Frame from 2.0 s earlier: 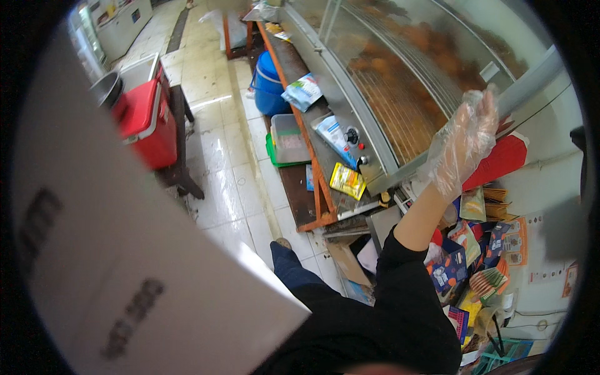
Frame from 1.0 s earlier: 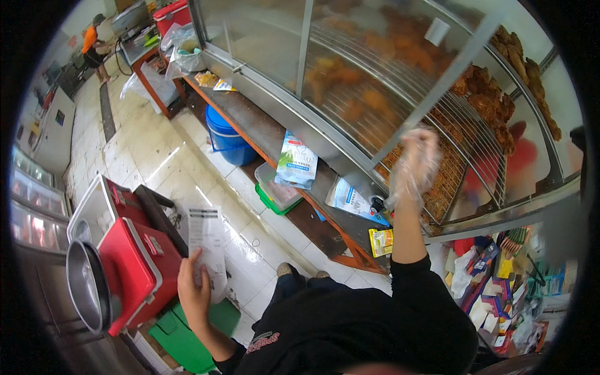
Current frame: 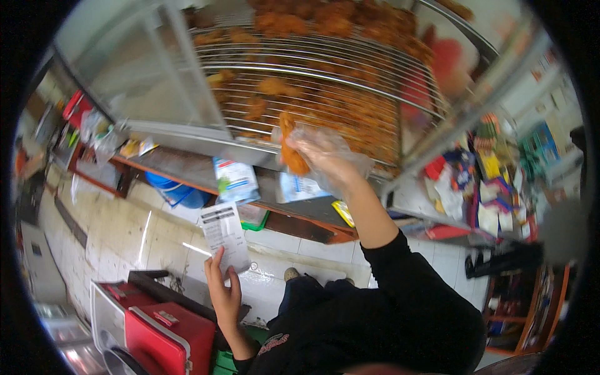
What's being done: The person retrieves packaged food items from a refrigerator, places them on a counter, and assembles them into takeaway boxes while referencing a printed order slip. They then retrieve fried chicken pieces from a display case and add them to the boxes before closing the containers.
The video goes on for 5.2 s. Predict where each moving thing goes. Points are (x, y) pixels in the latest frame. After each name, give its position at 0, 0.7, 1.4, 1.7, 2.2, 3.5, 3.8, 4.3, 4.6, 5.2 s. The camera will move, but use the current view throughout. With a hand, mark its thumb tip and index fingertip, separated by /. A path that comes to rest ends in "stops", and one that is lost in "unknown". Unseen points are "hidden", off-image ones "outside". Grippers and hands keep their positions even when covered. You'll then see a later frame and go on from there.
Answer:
short printed order slip: (225, 239) (489, 254) (518, 211) (524, 205) (529, 205) hidden (511, 187) (501, 206) (498, 209) (493, 212)
fried chicken drumstick: (292, 145) (486, 284) (504, 216) (504, 215) (508, 220) (508, 220) (508, 220) hidden hidden hidden
checkered takeaway box: hidden (504, 218) (504, 218) (504, 218) (506, 219) (523, 212) (523, 213) (516, 214) stops
left hand: (232, 270)/(224, 250) (477, 270)/(489, 253) (513, 219)/(517, 208) (520, 216)/(525, 200) (527, 215)/(528, 197) (509, 197)/(510, 193) (511, 198)/(514, 193) (498, 221)/(506, 214) (501, 223)/(502, 210) (499, 220)/(498, 215)
right hand: (291, 139)/(282, 138) (486, 280)/(482, 279) (502, 219)/(503, 216) (501, 218)/(501, 219) (503, 224)/(501, 218) (519, 207)/(526, 198) (520, 209)/(520, 201) (507, 230)/(510, 217) (506, 232)/(508, 217) (504, 223)/(504, 208)

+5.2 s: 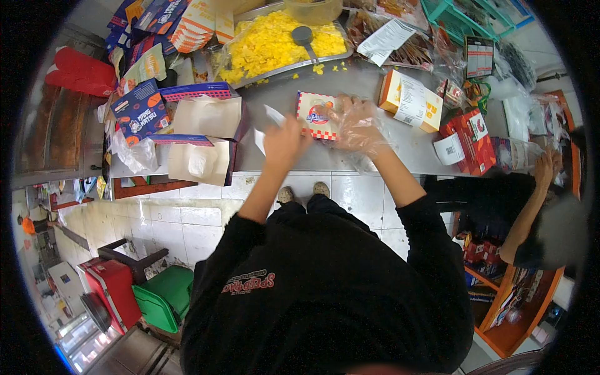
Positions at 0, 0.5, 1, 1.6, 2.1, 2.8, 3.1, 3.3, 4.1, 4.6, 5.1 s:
short printed order slip: (267, 127) (284, 157) (324, 130) (333, 124) (334, 125) (346, 132) (393, 146) (398, 158) (420, 146) stops
checkered takeaway box: (330, 120) (327, 116) (357, 117) (343, 122) (328, 117) (352, 129) (386, 148) (391, 148) (392, 131) stops
black pen: hidden hidden hidden (444, 96) (382, 126) (412, 154) (437, 194) (442, 200) (346, 156) (315, 106) (315, 106)
long printed order slip: (386, 41) (386, 41) (386, 41) (386, 41) (386, 41) (386, 41) (386, 41) (386, 41) (386, 41) (388, 41) (215, 138)
left hand: (309, 136)/(305, 126) (319, 160)/(323, 145) (316, 126)/(324, 104) (332, 134)/(330, 103) (335, 137)/(327, 96) (341, 154)/(336, 115) (388, 174)/(383, 140) (398, 170)/(394, 134) (317, 161)/(311, 142) (200, 200)/(188, 195) (162, 214)/(150, 194)
right hand: (334, 140)/(321, 108) (327, 137)/(322, 106) (439, 91)/(443, 94) (445, 87)/(451, 85) (355, 111)/(355, 109) (403, 135)/(393, 138) (437, 173)/(425, 173) (442, 180)/(431, 179) (345, 144)/(342, 134) (384, 52)/(387, 58) (252, 178)/(248, 161)

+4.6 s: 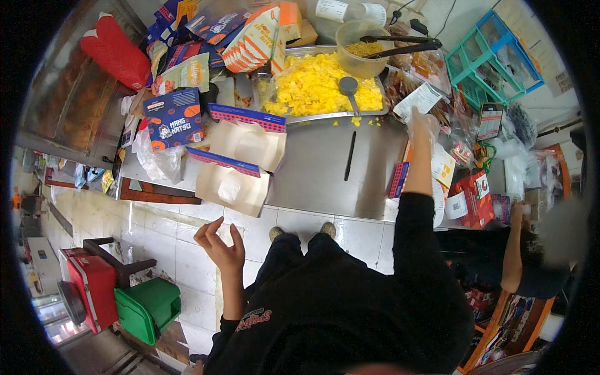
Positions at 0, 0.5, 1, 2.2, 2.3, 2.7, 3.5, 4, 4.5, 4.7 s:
long printed order slip: (418, 103) (271, 172) (130, 242) (63, 237) (60, 239) (53, 217) (54, 213) (56, 188) (57, 173) (58, 172)
left hand: (230, 226)/(219, 219) (198, 235)/(188, 212) (129, 269)/(127, 251) (62, 249)/(59, 244) (60, 250)/(57, 245) (52, 229)/(47, 223) (60, 223)/(55, 223) (60, 197)/(56, 192) (61, 182)/(58, 173) (63, 181)/(60, 170)
right hand: (413, 113)/(413, 118) (301, 216)/(297, 200) (170, 247)/(165, 232) (77, 224)/(79, 223) (72, 229)/(75, 226) (66, 213)/(69, 210) (38, 120)/(41, 108) (49, 121)/(52, 108) (46, 111)/(53, 91) (45, 111)/(53, 91)

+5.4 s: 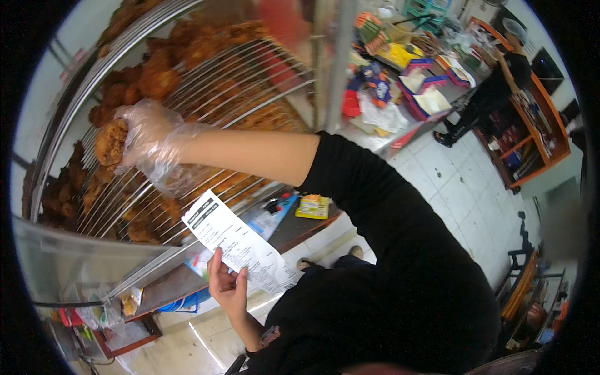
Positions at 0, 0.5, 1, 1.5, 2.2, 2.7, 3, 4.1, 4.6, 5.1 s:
long printed order slip: (239, 242) (280, 234) (238, 214) (230, 217) (209, 243) (200, 241) (203, 229) (474, 108) (435, 71) (432, 46)
golden fried chicken piece: (112, 142) (120, 149) (114, 140) (111, 147) (95, 155) (106, 116) (170, 113) (454, 97) (435, 97) (459, 83)
orange spicy fried chicken piece: hidden hidden hidden hidden (117, 152) (99, 142) (163, 166) hidden hidden (448, 88)
left hand: (243, 269)/(215, 248) (288, 254)/(264, 237) (265, 242)/(218, 216) (267, 241)/(206, 219) (245, 270)/(195, 252) (229, 270)/(188, 248) (230, 266)/(190, 240) (463, 95)/(454, 87) (427, 62)/(418, 57) (433, 38)/(415, 36)
right hand: (125, 168)/(123, 118) (106, 156)/(114, 136) (93, 163)/(100, 153) (91, 121)/(104, 135) (83, 161)/(89, 151) (86, 111)/(93, 105) (188, 146)/(176, 107) (444, 101)/(446, 94) (433, 103)/(441, 89) (457, 80)/(455, 80)

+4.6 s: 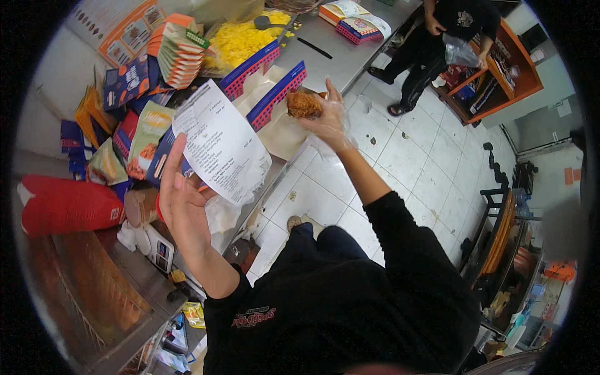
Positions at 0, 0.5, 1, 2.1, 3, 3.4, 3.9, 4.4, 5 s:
checkered takeaway box: (284, 122) (284, 122) (284, 122) (280, 152) (289, 137) (338, 69) (327, 52) stops
long printed order slip: (221, 142) (220, 58) (247, 39) (277, 57) (300, 42) (307, 5) outside outside outside
golden fried chicken piece: (304, 105) (349, 58) hidden hidden hidden hidden (283, 79) stops
left hand: (173, 171)/(178, 136) (180, 67)/(178, 64) (199, 52)/(193, 45) (211, 76)/(210, 56) (242, 49)/(238, 36) (274, 4)/outside outside outside outside
right hand: (303, 116)/(312, 86) (339, 59)/(341, 52) (277, 94)/(277, 72) (312, 119)/(303, 100) (323, 101)/(318, 95) (344, 59)/(339, 52) outside outside outside

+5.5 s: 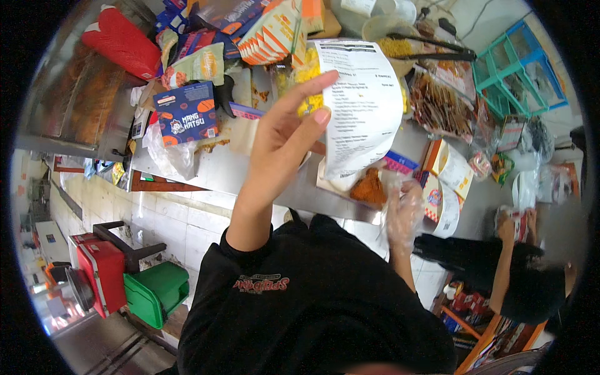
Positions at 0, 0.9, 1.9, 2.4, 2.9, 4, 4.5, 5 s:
short printed order slip: (448, 211) (448, 211) (448, 211) (448, 211) (448, 211) (448, 211) (448, 211) (433, 200)
checkered takeaway box: (364, 181) (370, 156) (361, 146) stops
black pen: hidden hidden hidden (346, 212) (349, 214) hidden (391, 200) (391, 200)
long printed order slip: (358, 108) (337, 204) (338, 206) (339, 202) (339, 203) (339, 213) stops
small orange sauce packet: (398, 187) (335, 140) stops
curled printed order slip: (457, 171) (457, 171) (457, 171) (457, 171) (457, 171) (422, 164) (444, 144) (436, 146)
left hand: (329, 113)/(331, 74) (330, 201)/(330, 183) (316, 220)/(326, 208) (316, 225)/(328, 218) (322, 211)/(333, 204) (405, 173)/(412, 159) (446, 171)/(455, 165) (441, 167)/(449, 148)
right hand: (392, 189)/(398, 185) (395, 180)/(399, 176) (398, 156)/(401, 149) (358, 223)/(354, 214) (359, 225)/(357, 216) (385, 204)/(393, 187) (418, 224)/(431, 210) (417, 215)/(435, 181)

